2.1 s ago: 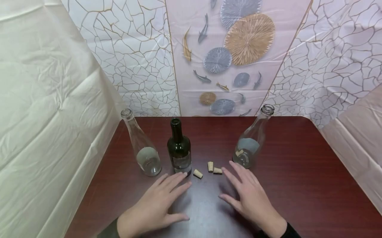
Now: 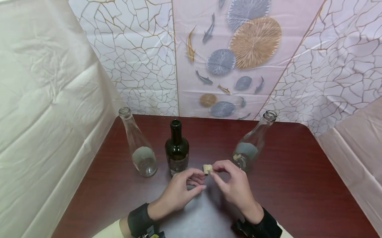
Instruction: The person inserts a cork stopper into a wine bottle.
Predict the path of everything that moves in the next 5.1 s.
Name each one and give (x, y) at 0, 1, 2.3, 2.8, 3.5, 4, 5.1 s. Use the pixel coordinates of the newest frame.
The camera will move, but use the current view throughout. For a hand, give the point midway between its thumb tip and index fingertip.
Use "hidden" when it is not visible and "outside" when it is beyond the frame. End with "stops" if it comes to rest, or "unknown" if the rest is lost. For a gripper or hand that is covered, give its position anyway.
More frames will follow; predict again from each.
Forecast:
tan cork stopper: (208, 169) (207, 175) (206, 184) (205, 182) (206, 183) (203, 171) (186, 130)
left hand: (209, 181) (208, 177) (205, 185) (190, 163) (181, 131) stops
right hand: (215, 171) (213, 178) (211, 183) (213, 182) (214, 183) (210, 170) (191, 128)

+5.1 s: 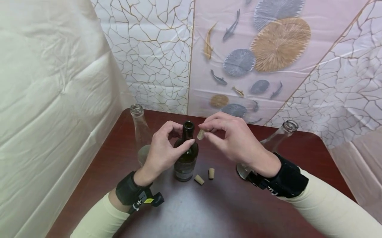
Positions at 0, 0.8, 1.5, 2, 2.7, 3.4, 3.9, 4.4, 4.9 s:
tan cork stopper: (201, 134) (199, 119) (189, 122) stops
right hand: (205, 132) (203, 115) (192, 119) (190, 122) (189, 123) (189, 118) (189, 121) stops

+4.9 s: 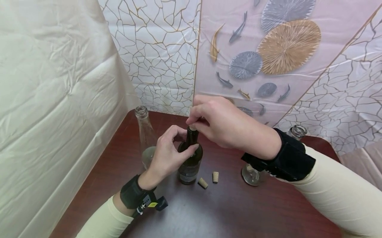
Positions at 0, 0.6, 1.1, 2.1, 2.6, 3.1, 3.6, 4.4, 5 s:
dark green wine bottle: (190, 156) (193, 149) (199, 132) (201, 129) stops
tan cork stopper: (193, 127) (196, 112) (203, 95) (206, 95) stops
tan cork stopper: (203, 183) (203, 183) (203, 183) (203, 183) (203, 183) (203, 183) (203, 183) (203, 183) (202, 175)
left hand: (196, 141) (200, 129) (207, 111) (209, 109) (207, 111) (207, 155) (188, 171) (185, 173) (183, 175)
right hand: (195, 125) (228, 143) (227, 157) (226, 162) (226, 160) (231, 161) (238, 168) (210, 176) (203, 179)

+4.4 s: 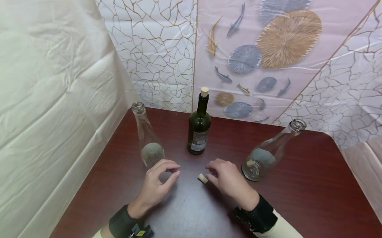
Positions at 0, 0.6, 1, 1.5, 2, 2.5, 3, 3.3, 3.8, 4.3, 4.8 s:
tan cork stopper: (203, 178) (201, 171) (199, 165) (197, 158) (202, 157) (201, 158) (204, 164) (205, 165) (205, 167) (204, 169) (204, 171)
left hand: (183, 169) (182, 171) (184, 172) (193, 161) (204, 161) (201, 161) (202, 164) (204, 166) (204, 168) (164, 139) (147, 118)
right hand: (209, 172) (202, 176) (201, 172) (201, 161) (208, 158) (215, 157) (214, 159) (210, 162) (210, 166) stops

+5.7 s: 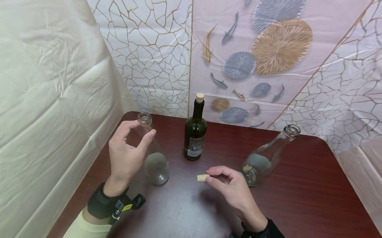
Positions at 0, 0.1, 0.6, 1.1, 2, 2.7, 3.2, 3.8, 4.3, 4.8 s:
clear glass bottle: (153, 151) (158, 154) (178, 170) (185, 175) stops
tan cork stopper: (203, 178) (204, 178) (208, 180) (211, 179) (207, 168) (203, 151) (197, 140) (185, 145) stops
left hand: (155, 128) (159, 131) (184, 149) (194, 157) (194, 161) stops
right hand: (209, 176) (210, 176) (215, 176) (218, 175) (214, 164) (209, 147) (203, 137) (190, 142) (185, 146) (185, 147)

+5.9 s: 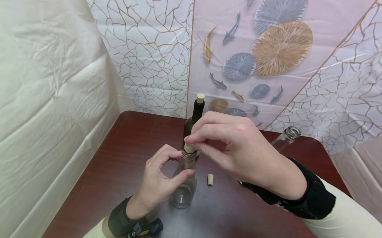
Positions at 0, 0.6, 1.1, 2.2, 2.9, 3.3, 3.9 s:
clear glass bottle: (184, 178) (185, 178) (186, 178) (174, 160) (163, 139) stops
tan cork stopper: (190, 147) (190, 146) (190, 146) (172, 114) (158, 97) stops
left hand: (195, 163) (194, 163) (194, 163) (178, 136) (165, 116) (165, 118) (174, 147)
right hand: (194, 144) (195, 145) (195, 147) (239, 150) (238, 159) (235, 160) (239, 161)

